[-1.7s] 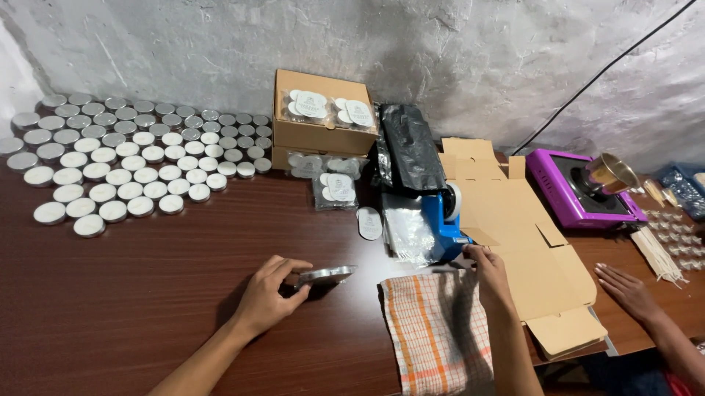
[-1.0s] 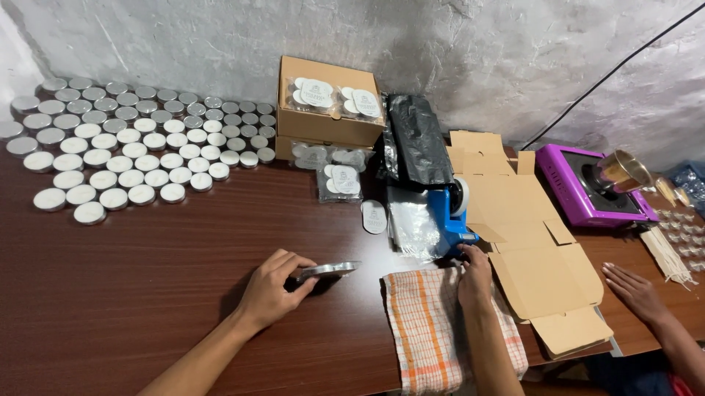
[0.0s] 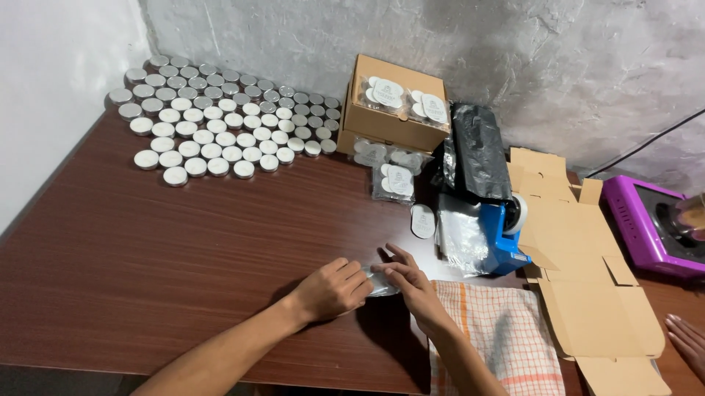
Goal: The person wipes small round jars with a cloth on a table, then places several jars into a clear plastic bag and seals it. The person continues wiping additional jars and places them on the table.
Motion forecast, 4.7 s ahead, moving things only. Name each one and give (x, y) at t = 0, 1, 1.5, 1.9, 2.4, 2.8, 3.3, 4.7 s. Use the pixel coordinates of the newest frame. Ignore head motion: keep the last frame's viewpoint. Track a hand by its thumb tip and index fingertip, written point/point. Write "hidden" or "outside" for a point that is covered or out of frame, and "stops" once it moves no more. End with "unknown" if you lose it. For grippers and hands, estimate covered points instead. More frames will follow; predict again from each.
clear plastic bag of small jars: (378, 283) (384, 278) (399, 229) (398, 179) stops
orange and white checked cloth: (492, 339) (492, 339) (492, 339) (492, 339) (494, 340) (444, 340) (368, 302) (365, 287)
left hand: (365, 283)/(361, 288) (365, 280)/(363, 270) (353, 251)/(354, 225) (349, 254)/(353, 241) (359, 270)/(365, 256) (384, 310)/(386, 275) (353, 275)/(354, 235) (330, 266)/(324, 226)
right hand: (385, 268)/(370, 268) (378, 286)/(375, 267) (404, 226)/(413, 211) (405, 177)/(428, 162) (468, 331)/(487, 294) (398, 335)/(434, 295) (340, 276)/(369, 242) (378, 246)/(379, 235)

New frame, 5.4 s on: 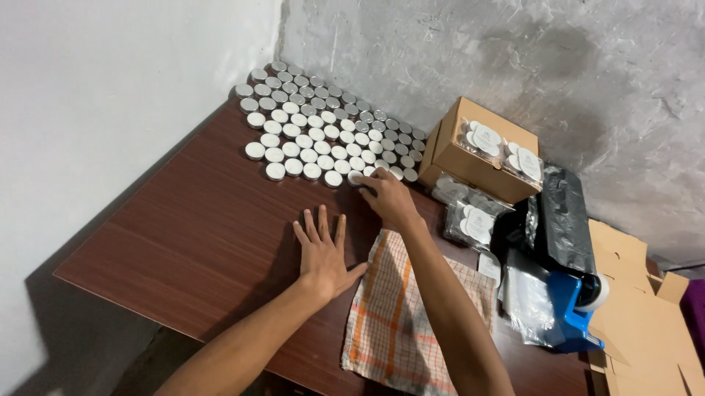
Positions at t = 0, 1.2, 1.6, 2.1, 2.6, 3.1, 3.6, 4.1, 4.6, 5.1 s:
small round metal jar with white top: (356, 177) (453, 295) (442, 290) (430, 309) (447, 290) (427, 322) (436, 299) (461, 279) (435, 304) (431, 311)
left hand: (366, 267)/(340, 218) (383, 278)/(381, 230) (389, 327)/(394, 252) (386, 325)/(394, 249) (381, 326)/(388, 257) (383, 325)/(389, 255) (385, 325)/(389, 255) (387, 323)/(389, 254) (389, 324)/(390, 255) (370, 231)/(365, 205)
right hand: (362, 192)/(359, 185) (446, 306)/(457, 285) (436, 304)/(449, 285) (423, 319)/(431, 299) (441, 294)/(455, 285) (420, 330)/(431, 314) (432, 305)/(445, 297) (456, 285)/(469, 275) (430, 308)/(441, 295) (422, 318)/(431, 302)

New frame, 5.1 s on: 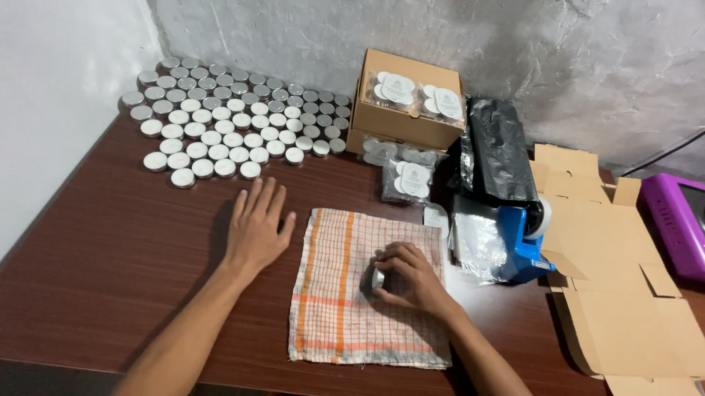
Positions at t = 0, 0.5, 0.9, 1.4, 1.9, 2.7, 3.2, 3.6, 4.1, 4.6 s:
small round metal jar with white top: (378, 278) (385, 271) (383, 269) (396, 242) (373, 276) (406, 251) (399, 251) (398, 252) (377, 279) (374, 281)
small round metal jar with white top: (250, 169) (286, 187) (311, 199) stops
left hand: (295, 215)/(284, 189) (308, 219)/(296, 191) (331, 258)/(326, 235) (320, 254)/(321, 246) (320, 263)/(314, 253) (319, 275)/(320, 251) (333, 320)/(325, 238) (330, 321)/(322, 234) (329, 317)/(330, 245) (325, 318)/(326, 247)
right hand: (370, 287)/(375, 269) (381, 279)/(386, 260) (380, 278)/(385, 260) (391, 249)/(403, 236) (368, 288)/(375, 268) (403, 263)/(408, 239) (393, 260)/(404, 244) (395, 261)/(402, 245) (375, 291)/(380, 271) (370, 293)/(375, 273)

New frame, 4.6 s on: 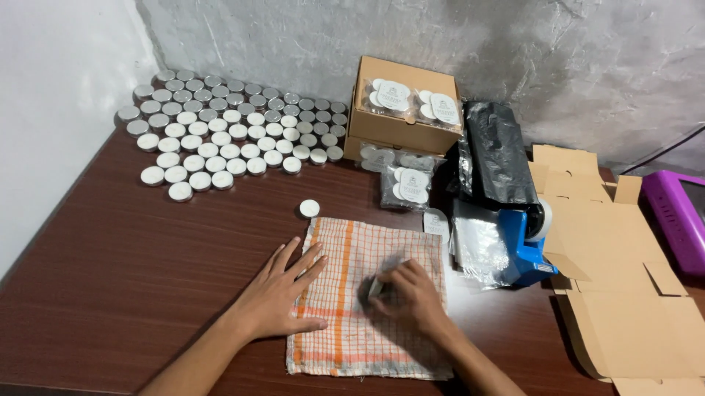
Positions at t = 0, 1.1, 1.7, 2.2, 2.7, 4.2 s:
small round metal jar with white top: (376, 288) (369, 300) (398, 252) (390, 263) (368, 298) (404, 249)
right hand: (372, 301)/(377, 280) (366, 315)/(371, 294) (392, 261)/(403, 244) (384, 273)/(395, 256) (363, 311)/(367, 289) (399, 257)/(407, 242)

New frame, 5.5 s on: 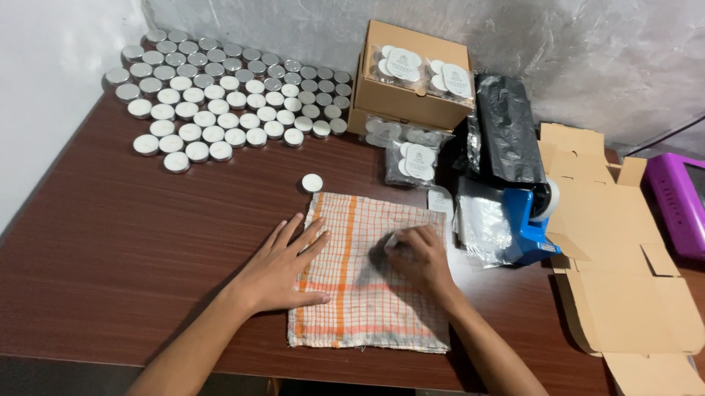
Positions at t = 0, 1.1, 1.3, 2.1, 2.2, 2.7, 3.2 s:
small round metal jar with white top: (392, 242) (363, 277) (395, 238) (398, 232) (367, 270) (359, 285) (379, 256)
right hand: (388, 252)/(396, 236) (357, 290)/(366, 280) (391, 244)/(399, 239) (392, 238)/(402, 234) (340, 297)/(357, 282) (349, 302)/(361, 290) (376, 261)/(379, 252)

